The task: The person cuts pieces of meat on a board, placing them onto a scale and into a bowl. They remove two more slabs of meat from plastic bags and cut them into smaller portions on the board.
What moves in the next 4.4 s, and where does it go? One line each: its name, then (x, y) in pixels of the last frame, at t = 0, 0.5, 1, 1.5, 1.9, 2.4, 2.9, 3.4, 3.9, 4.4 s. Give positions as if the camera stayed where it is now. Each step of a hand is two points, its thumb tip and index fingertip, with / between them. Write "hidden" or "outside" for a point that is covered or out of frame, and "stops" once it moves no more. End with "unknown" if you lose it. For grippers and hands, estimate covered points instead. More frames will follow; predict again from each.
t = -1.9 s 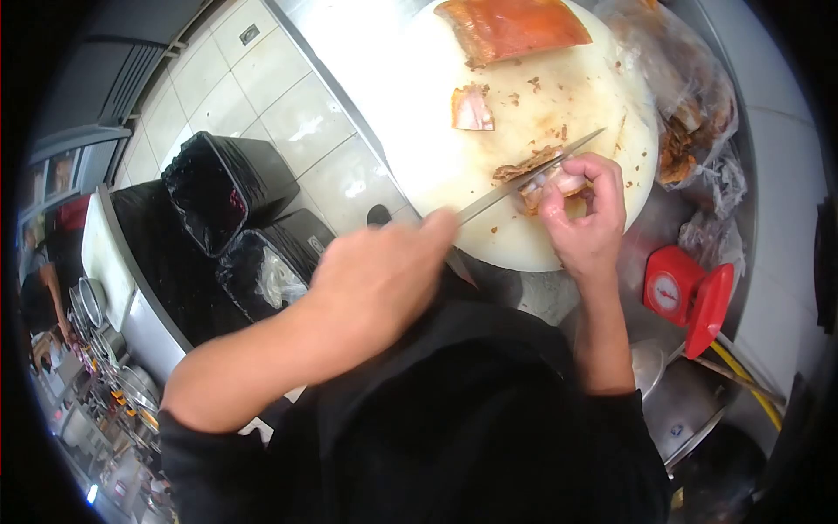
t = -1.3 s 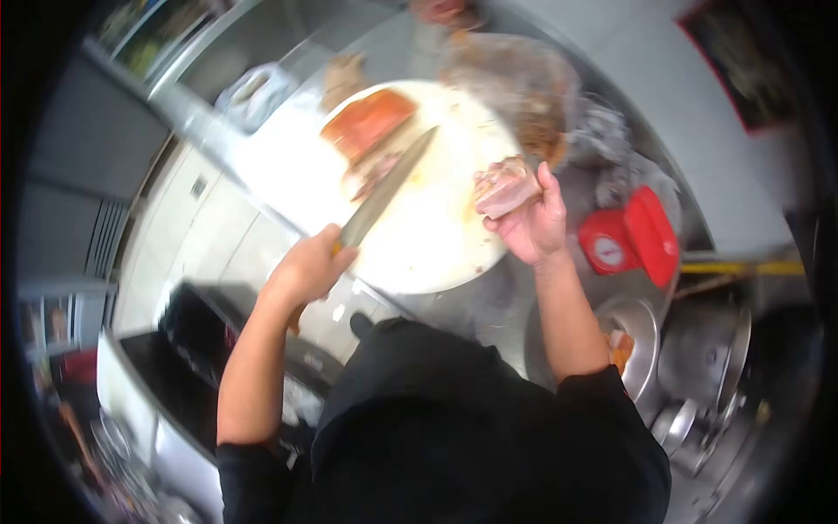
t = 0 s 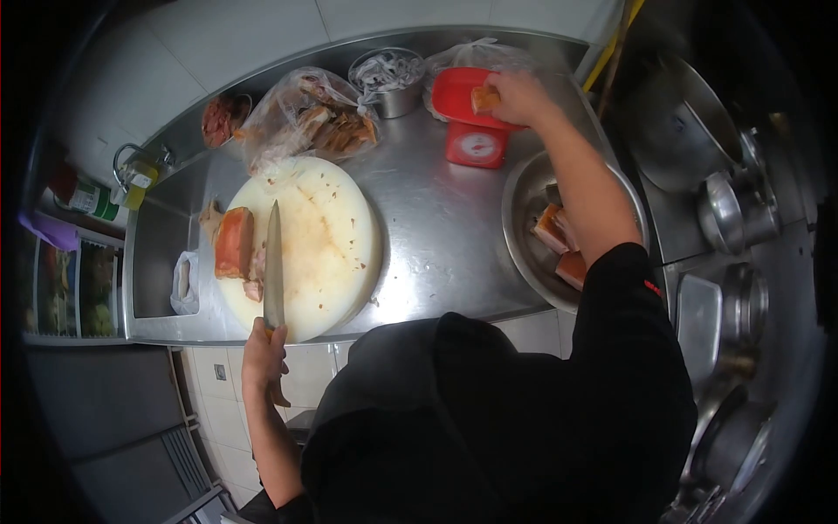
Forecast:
yellow-handled knife: (274, 291) (287, 297) (284, 381) (311, 256) (286, 210) (217, 348) (251, 350) (259, 266) (264, 262) (265, 263)
large roast pork slab: (234, 242) (234, 242) (234, 242) (234, 242) (234, 242) (226, 255) (289, 245) (301, 255) stops
pale pork offcut with scraps: (254, 282) (254, 282) (249, 279) (330, 160) (328, 139) hidden hidden hidden hidden hidden
left hand: (283, 328)/(274, 331) (292, 342)/(282, 340) (298, 406)/(307, 412) (320, 272)/(318, 287) (284, 224)/(293, 225) (242, 369)/(238, 358) (280, 389)/(260, 377) (276, 302)/(263, 295) stops
right hand: (491, 112)/(496, 83) (496, 179)/(504, 137) (244, 294)/(255, 263) (321, 167)/(329, 147) (326, 132)/(337, 116) (210, 279)/(204, 253) (299, 268)/(270, 227) (311, 263)/(293, 225) (311, 263)/(294, 225) (298, 261)/(285, 225)

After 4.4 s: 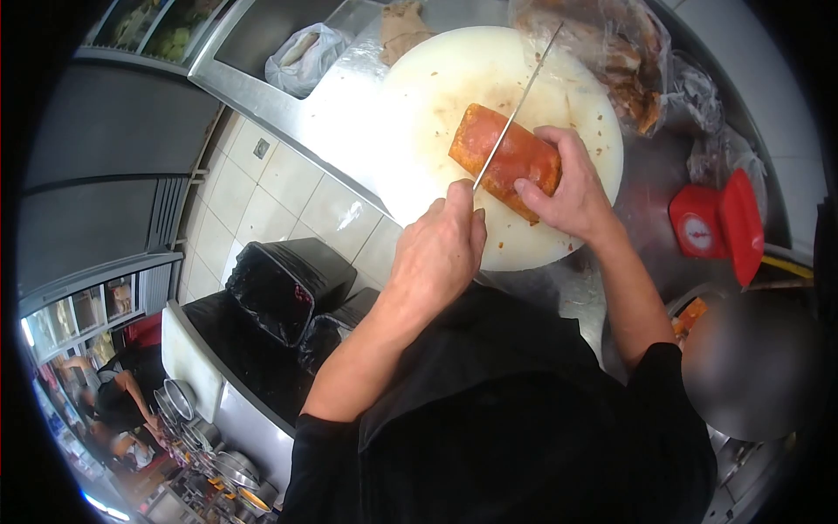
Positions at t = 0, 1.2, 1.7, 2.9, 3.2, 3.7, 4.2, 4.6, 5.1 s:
yellow-handled knife: (494, 153) (437, 257) (480, 176) (449, 164) (457, 182) (470, 197) (433, 277) (483, 169) (472, 185)
large roast pork slab: (505, 160) (495, 157) (499, 152) (523, 164) (520, 178) (506, 166) (507, 165) stops
left hand: (477, 219)/(461, 193) (413, 337)/(391, 329) (461, 237)/(438, 228) (432, 210)/(413, 198) (452, 241)/(428, 230) (460, 257)/(439, 251) (419, 337)/(400, 331) (469, 225)/(455, 219) (461, 238)/(451, 231)
right hand: (523, 183)/(542, 132) (512, 165)/(532, 128) (508, 160)/(527, 125) (533, 211)/(542, 126) (522, 200)/(529, 151) (506, 182)/(504, 156) (507, 176)/(504, 148) stops

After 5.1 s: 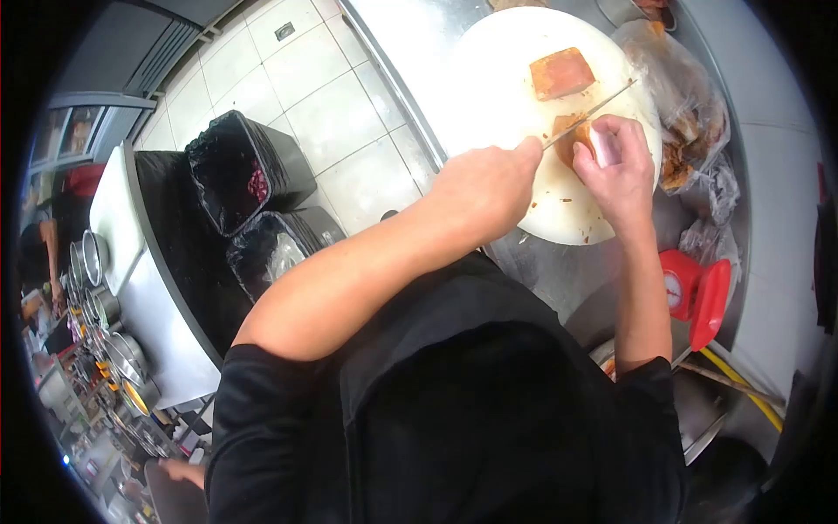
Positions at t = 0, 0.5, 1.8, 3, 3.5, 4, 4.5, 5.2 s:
yellow-handled knife: (558, 136) (534, 150) (514, 219) (540, 184) (498, 208) (510, 184) (519, 162) (529, 179)
large roast pork slab: (580, 140) (590, 147) (599, 166) (587, 160) (593, 157) (591, 155) (674, 187) (649, 221)
left hand: (522, 176)/(511, 166) (499, 194)/(486, 177) (456, 274)/(443, 259) (488, 224)/(479, 214) (434, 259)/(420, 245) (467, 224)/(452, 206) (466, 215)/(444, 193) (490, 221)/(466, 202)
right hand: (584, 146)/(597, 124) (579, 147)/(596, 124) (602, 177)/(617, 165) (599, 183)/(612, 164) (599, 183)/(614, 164) (577, 186)/(613, 159) (663, 184)/(633, 159) (601, 218)/(636, 203)

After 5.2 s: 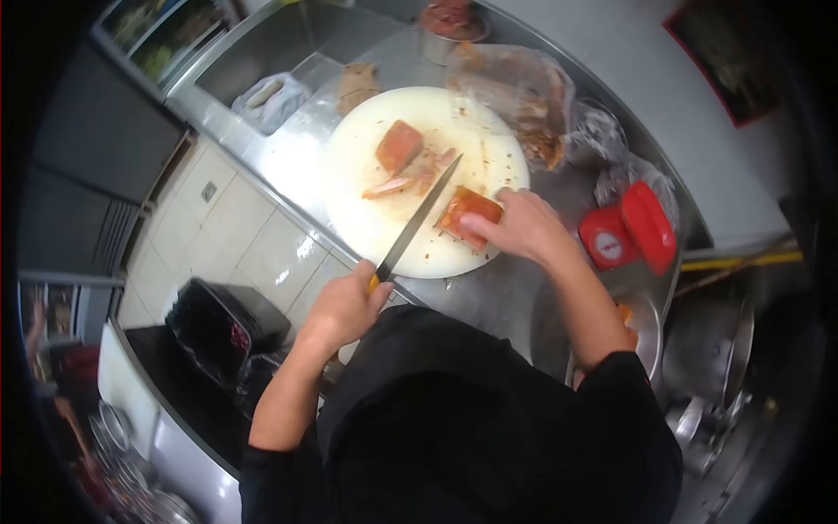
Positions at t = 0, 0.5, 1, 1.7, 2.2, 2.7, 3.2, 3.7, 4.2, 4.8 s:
yellow-handled knife: (403, 240) (428, 221) (417, 248) (409, 219) (411, 217) (410, 217) (412, 220) (328, 258) (334, 283) (484, 236)
large roast pork slab: (470, 216) (453, 225) (454, 224) (673, 212) (645, 219) (649, 221) (651, 368) (630, 374) stops
pork strip with trimmings: (393, 187) (393, 187) (393, 187) (393, 187) (393, 187) (393, 187) (393, 187) (393, 187) (400, 193) (517, 165)
left hand: (389, 284)/(370, 280) (418, 266)/(402, 265) (409, 293)/(392, 287) (390, 262)/(369, 260) (393, 258)/(374, 255) (392, 257)/(375, 252) (389, 255)/(376, 254) (312, 309)/(302, 309) (329, 317)/(325, 325) (484, 257)/(466, 263)
right hand: (467, 235)/(505, 203) (456, 248)/(469, 189) (453, 248)/(463, 193) (664, 202)/(672, 209) (632, 213)/(660, 220) (639, 212)/(649, 223) (658, 351)/(648, 356) (527, 270)/(549, 241) (376, 193)/(402, 175) (519, 162)/(521, 157)

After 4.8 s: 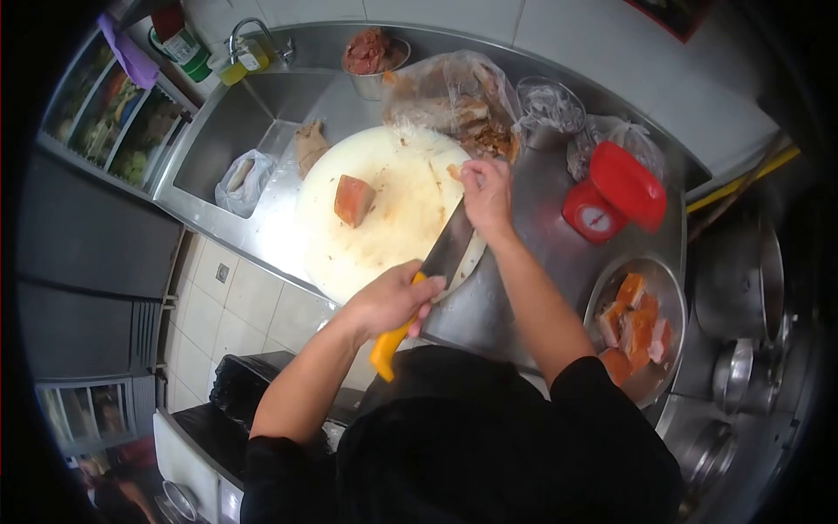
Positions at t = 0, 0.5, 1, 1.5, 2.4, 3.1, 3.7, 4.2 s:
yellow-handled knife: (439, 262) (424, 193) (302, 301) (333, 290) (355, 277) (363, 304) (341, 255) (372, 254)
square roast pork piece: (354, 199) (354, 199) (347, 201) (369, 240) (408, 241) (401, 248) (400, 246) (408, 245)
pork strip with trimmings: (466, 176) (475, 135) hidden hidden hidden hidden hidden hidden
left hand: (442, 282)/(430, 292) (411, 209)/(417, 220) (314, 339)/(314, 330) (344, 325)/(334, 317) (356, 329)/(345, 321) (356, 361)/(341, 358) (346, 292)/(333, 299) (375, 296)/(361, 298)
right hand: (466, 173)/(467, 167) (495, 114)/(493, 112) (344, 216)/(345, 183) (372, 255)/(355, 215) (411, 245)/(404, 220) (401, 249)/(394, 232) (389, 271)/(379, 202) (406, 248)/(402, 225)

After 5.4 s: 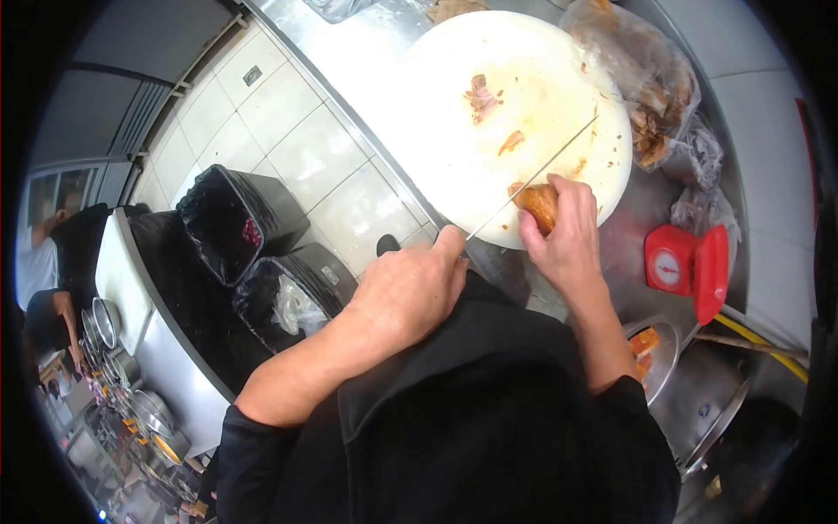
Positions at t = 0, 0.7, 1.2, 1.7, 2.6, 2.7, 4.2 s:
yellow-handled knife: (498, 211) (502, 198) (496, 152) (499, 154) (500, 160) (496, 160) (368, 183)
square roast pork piece: (537, 204) (534, 201) (551, 214) (603, 196) (730, 296) (730, 299) (656, 372)
left hand: (459, 266)/(436, 255) (471, 239)/(455, 229) (465, 199)/(445, 189) (464, 199)/(445, 183) (471, 200)/(445, 190) (468, 198)/(443, 187) (353, 222)/(341, 227)
right hand: (530, 213)/(552, 177) (527, 214)/(541, 179) (534, 223)/(553, 179) (563, 200)/(582, 174) (706, 270)/(721, 269) (708, 273)/(722, 270) (591, 272)/(624, 247)

